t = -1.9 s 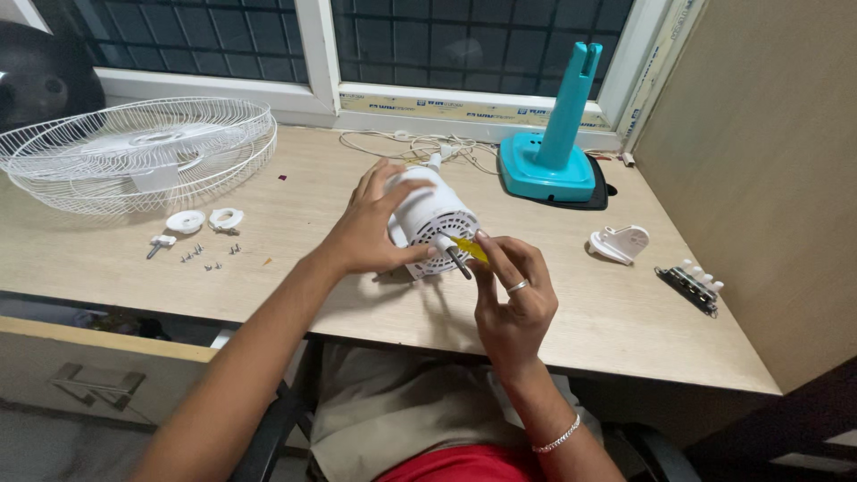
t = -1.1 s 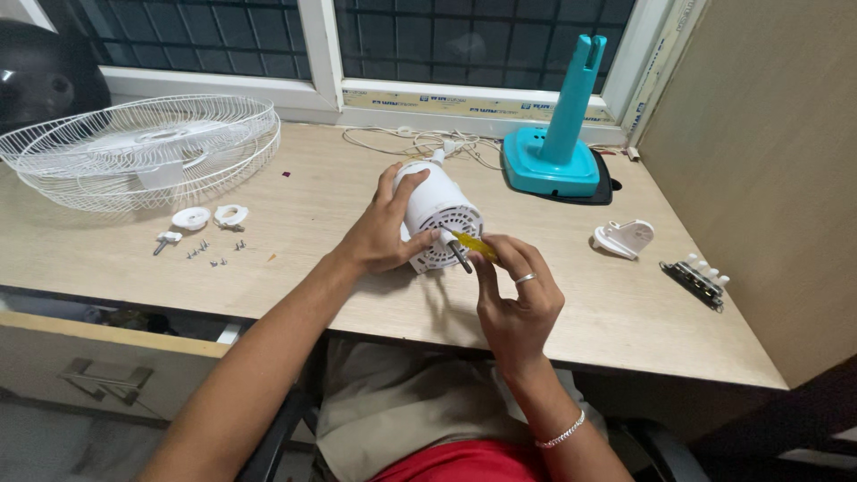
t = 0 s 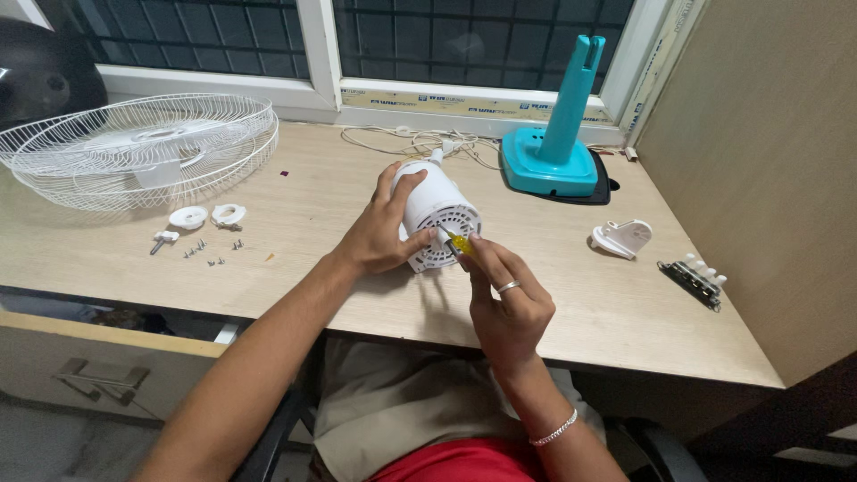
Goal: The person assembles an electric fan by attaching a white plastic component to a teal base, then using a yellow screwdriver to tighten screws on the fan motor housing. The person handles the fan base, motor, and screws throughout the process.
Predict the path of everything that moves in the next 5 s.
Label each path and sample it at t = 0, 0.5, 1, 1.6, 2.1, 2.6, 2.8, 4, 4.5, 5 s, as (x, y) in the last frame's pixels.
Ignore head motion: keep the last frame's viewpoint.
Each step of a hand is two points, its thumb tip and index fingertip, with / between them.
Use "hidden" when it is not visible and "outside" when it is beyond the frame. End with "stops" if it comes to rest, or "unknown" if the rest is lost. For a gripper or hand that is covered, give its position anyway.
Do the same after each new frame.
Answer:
right hand: (464, 255)/(474, 235) (460, 260)/(475, 229) (476, 254)/(468, 230) (471, 257)/(468, 233) (467, 255)/(481, 228) (481, 254)/(479, 222) (485, 249)/(487, 221) (479, 244)/(485, 233) (469, 249)/(484, 214) (479, 247)/(471, 219)

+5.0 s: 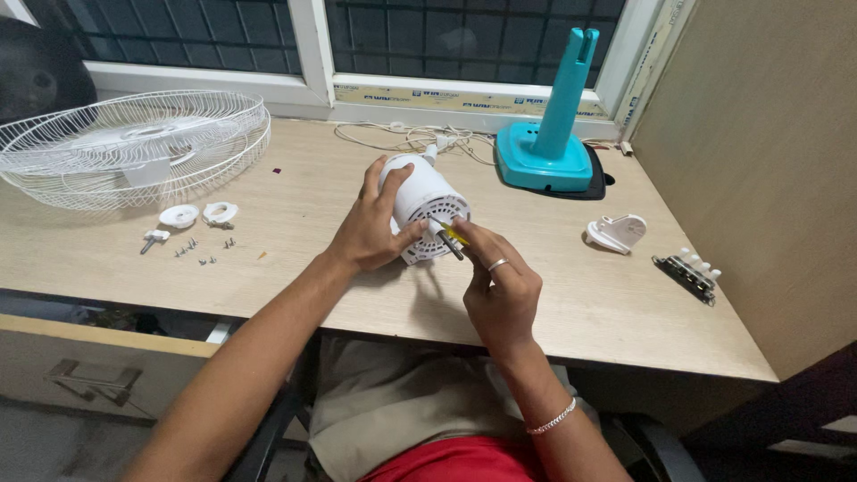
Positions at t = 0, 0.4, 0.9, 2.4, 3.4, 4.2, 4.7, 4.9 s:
right hand: (471, 245)/(462, 216) (459, 248)/(484, 207) (469, 235)/(485, 209) (475, 240)/(465, 225) (459, 242)/(469, 206) (461, 241)/(470, 200) (472, 241)/(465, 212) (474, 240)/(477, 195)

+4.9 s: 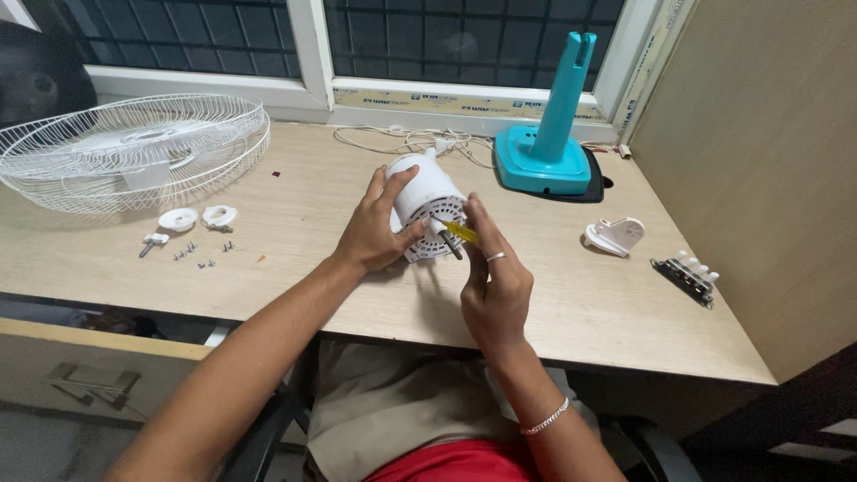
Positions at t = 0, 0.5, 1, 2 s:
right hand: (472, 242)/(475, 197) (469, 242)/(464, 215) stops

